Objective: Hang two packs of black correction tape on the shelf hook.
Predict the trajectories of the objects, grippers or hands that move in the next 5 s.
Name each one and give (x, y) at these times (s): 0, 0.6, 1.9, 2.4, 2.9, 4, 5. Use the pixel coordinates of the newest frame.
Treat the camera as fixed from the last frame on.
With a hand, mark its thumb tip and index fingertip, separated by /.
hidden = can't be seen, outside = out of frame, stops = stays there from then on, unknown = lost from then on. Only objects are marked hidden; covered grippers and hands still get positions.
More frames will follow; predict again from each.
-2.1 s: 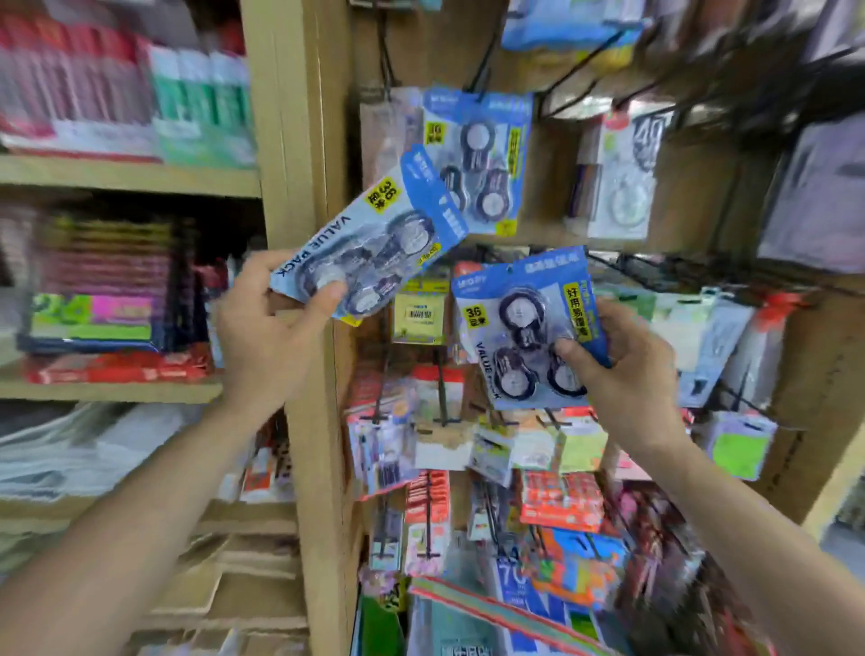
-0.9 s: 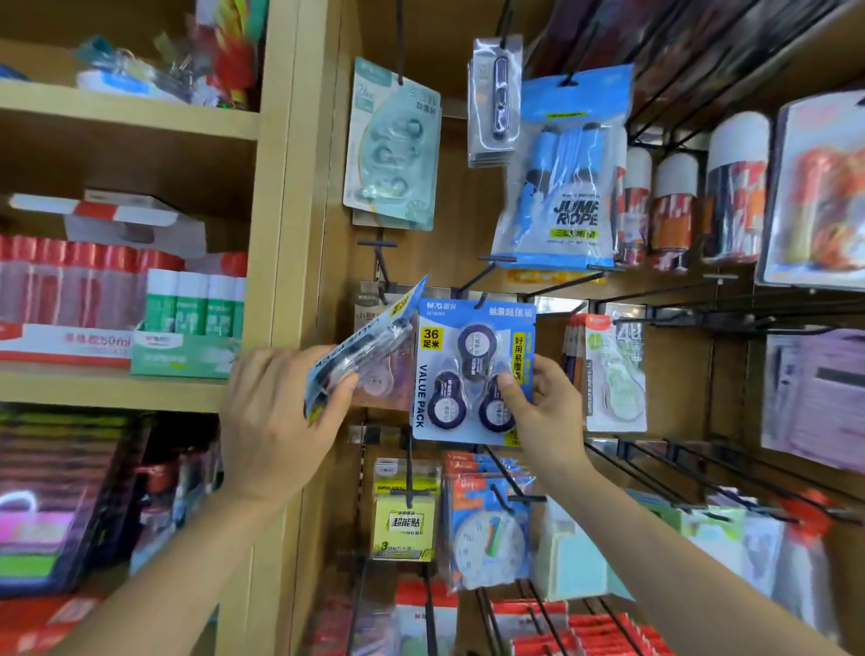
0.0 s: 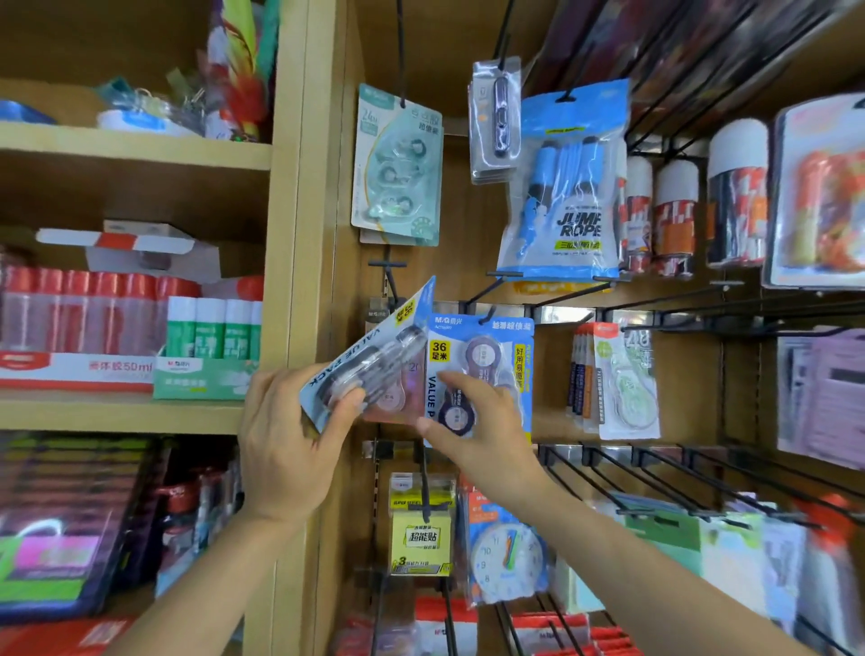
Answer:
black correction tape value pack: (478, 372) (503, 353) hidden hidden hidden hidden hidden
black correction tape value pack: (372, 358) (415, 409) (478, 381) (483, 368) stops
left hand: (353, 388)/(319, 366) (341, 377)/(305, 339) (315, 392)/(315, 338) outside/(406, 608) unknown
right hand: (420, 417)/(438, 372) (451, 379)/(466, 368) (512, 354)/(529, 364) (609, 628)/(596, 591) outside unknown

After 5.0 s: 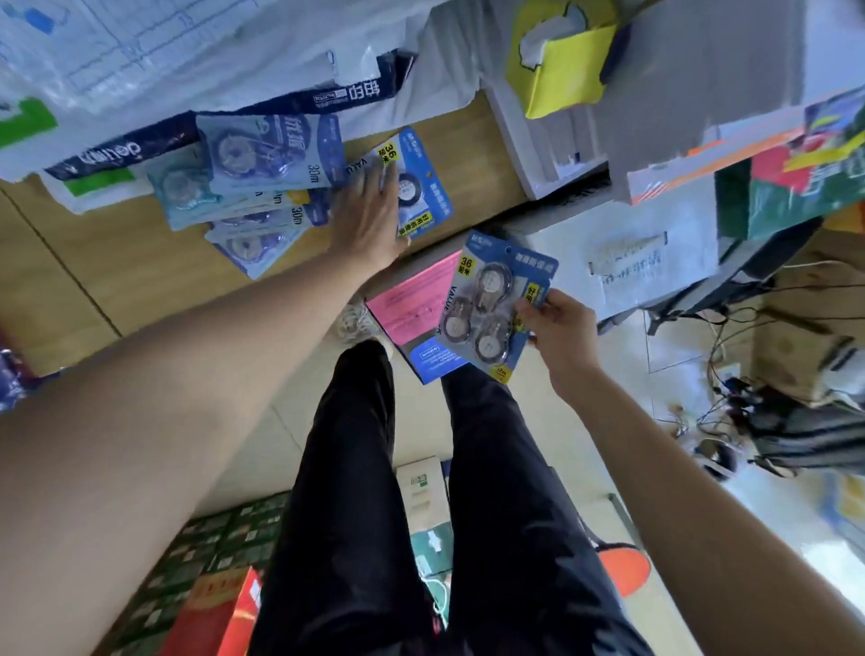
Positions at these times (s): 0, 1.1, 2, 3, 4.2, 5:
black correction tape value pack: (495, 304) (585, 352) hidden hidden hidden hidden
black correction tape value pack: (401, 187) (409, 367) hidden hidden hidden hidden
left hand: (405, 242)/(384, 166) (414, 360)/(359, 333) unknown
right hand: (520, 307)/(517, 312) (607, 325)/(595, 338) unknown

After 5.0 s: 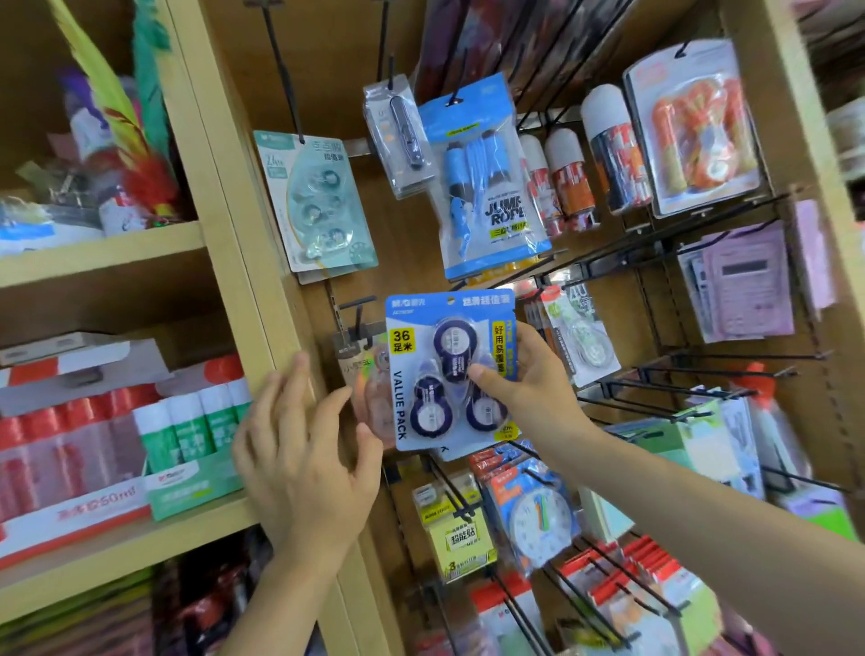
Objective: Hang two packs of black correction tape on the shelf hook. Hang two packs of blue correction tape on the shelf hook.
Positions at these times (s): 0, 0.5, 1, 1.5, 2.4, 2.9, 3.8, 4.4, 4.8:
black correction tape value pack: (453, 372) (471, 382) (469, 380) (486, 423) hidden hidden hidden hidden hidden
left hand: (355, 421)/(341, 393) (355, 425)/(347, 417) (356, 428)/(351, 424) outside unknown
right hand: (475, 366)/(482, 329) (491, 373)/(524, 317) (458, 434)/(450, 372) outside unknown

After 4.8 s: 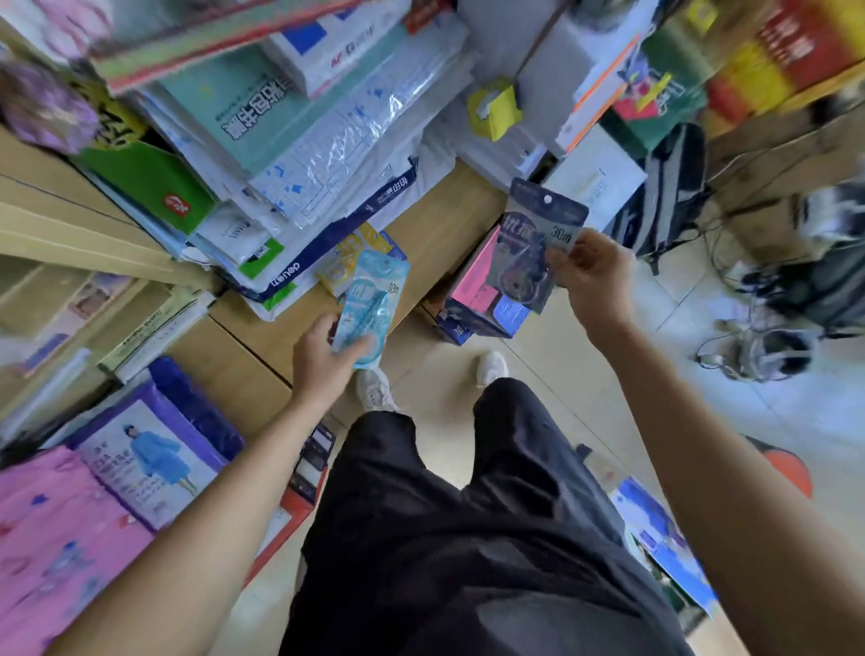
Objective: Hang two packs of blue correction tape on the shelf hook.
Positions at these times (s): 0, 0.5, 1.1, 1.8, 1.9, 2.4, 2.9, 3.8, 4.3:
light blue correction tape pack: (370, 306) (478, 122) hidden hidden hidden hidden hidden hidden hidden
dark blue correction tape pack: (535, 246) (691, 41) hidden hidden hidden hidden hidden hidden hidden
left hand: (372, 341)/(357, 338) (474, 177)/(460, 172) unknown
right hand: (551, 249)/(554, 252) (684, 55)/(676, 66) unknown

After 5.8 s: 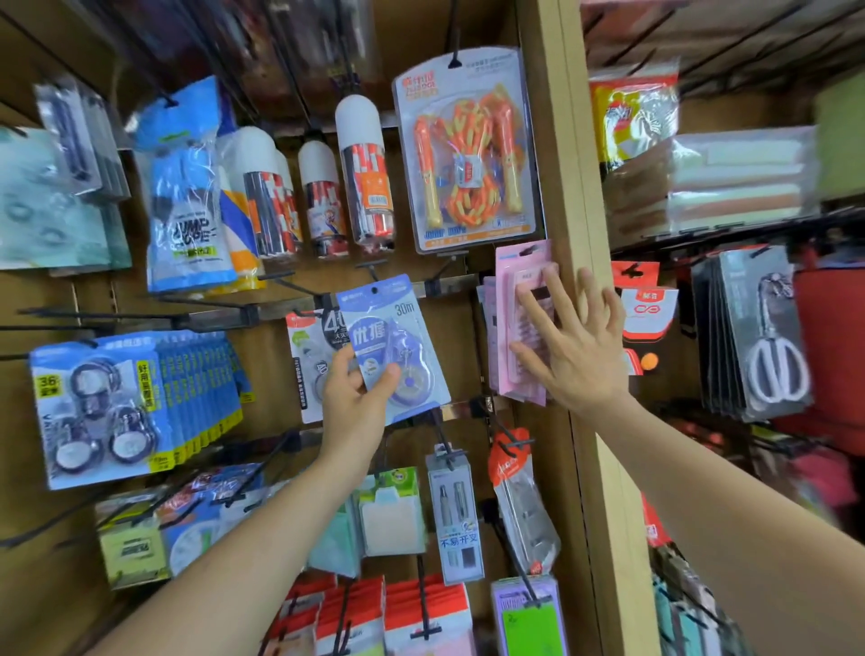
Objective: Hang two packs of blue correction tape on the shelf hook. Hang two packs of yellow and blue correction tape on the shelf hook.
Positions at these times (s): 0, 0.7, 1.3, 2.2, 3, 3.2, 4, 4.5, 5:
left hand: (394, 365)/(372, 341) (385, 369)/(346, 333) (410, 361)/(393, 314) (448, 407)/(449, 388) outside outside unknown
right hand: (519, 344)/(530, 287) (517, 344)/(529, 287) (518, 341)/(528, 286) (518, 343)/(527, 288) outside outside outside outside outside

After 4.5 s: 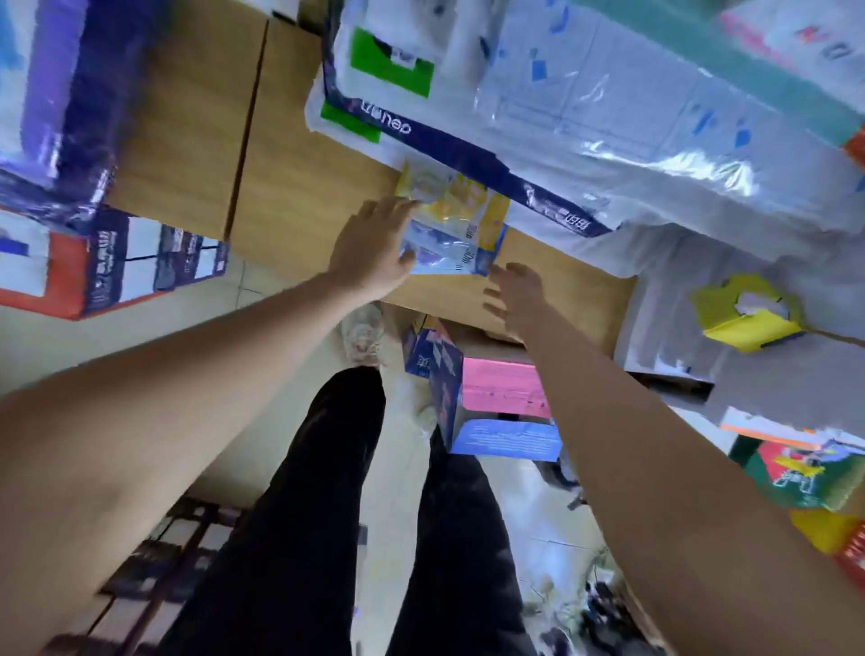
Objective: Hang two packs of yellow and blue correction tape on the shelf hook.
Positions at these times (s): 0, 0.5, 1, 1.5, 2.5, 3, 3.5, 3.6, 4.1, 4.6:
yellow correction tape pack: (450, 200) (420, 213) (389, 231) (398, 276) hidden hidden hidden hidden hidden hidden
dark blue correction tape pack: (447, 249) (460, 244) (527, 264) (557, 295) hidden hidden hidden hidden hidden hidden
left hand: (408, 251)/(413, 205) (412, 255)/(393, 209) (394, 268)/(358, 229) (406, 303)/(384, 289) unknown
right hand: (485, 267)/(502, 265) (480, 273)/(485, 270) (533, 290)/(538, 290) (568, 311)/(576, 300) unknown

